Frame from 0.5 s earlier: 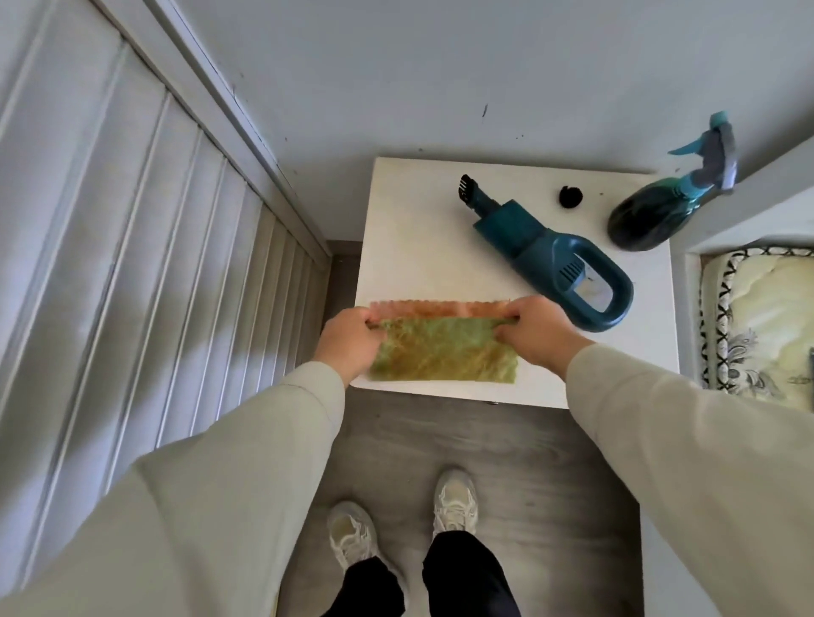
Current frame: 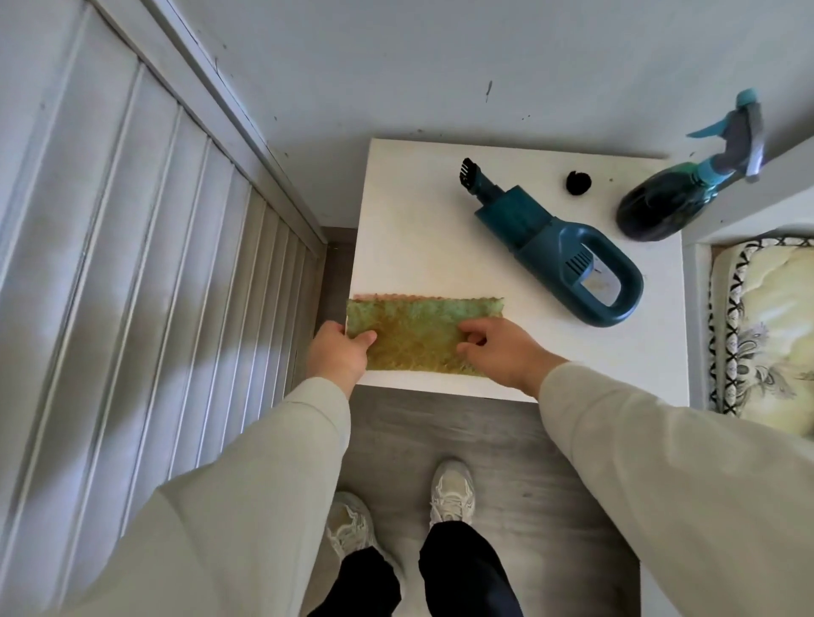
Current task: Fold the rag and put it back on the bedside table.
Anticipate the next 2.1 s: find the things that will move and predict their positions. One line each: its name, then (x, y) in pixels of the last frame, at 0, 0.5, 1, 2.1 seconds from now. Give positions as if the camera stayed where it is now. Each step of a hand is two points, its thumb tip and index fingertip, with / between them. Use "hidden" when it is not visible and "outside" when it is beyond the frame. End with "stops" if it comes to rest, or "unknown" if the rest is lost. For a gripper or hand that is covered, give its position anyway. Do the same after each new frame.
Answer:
green and pink rag: (422, 335) (459, 340) (476, 346) (456, 346)
teal handheld vacuum: (556, 249) (556, 249) (556, 236) (473, 162)
left hand: (373, 329)/(354, 336) (464, 320)/(456, 324) (534, 260)/(527, 207) (439, 317)/(433, 306)
right hand: (460, 343)/(459, 322) (525, 321)/(513, 320) (586, 315)/(578, 309) (449, 316)/(460, 306)

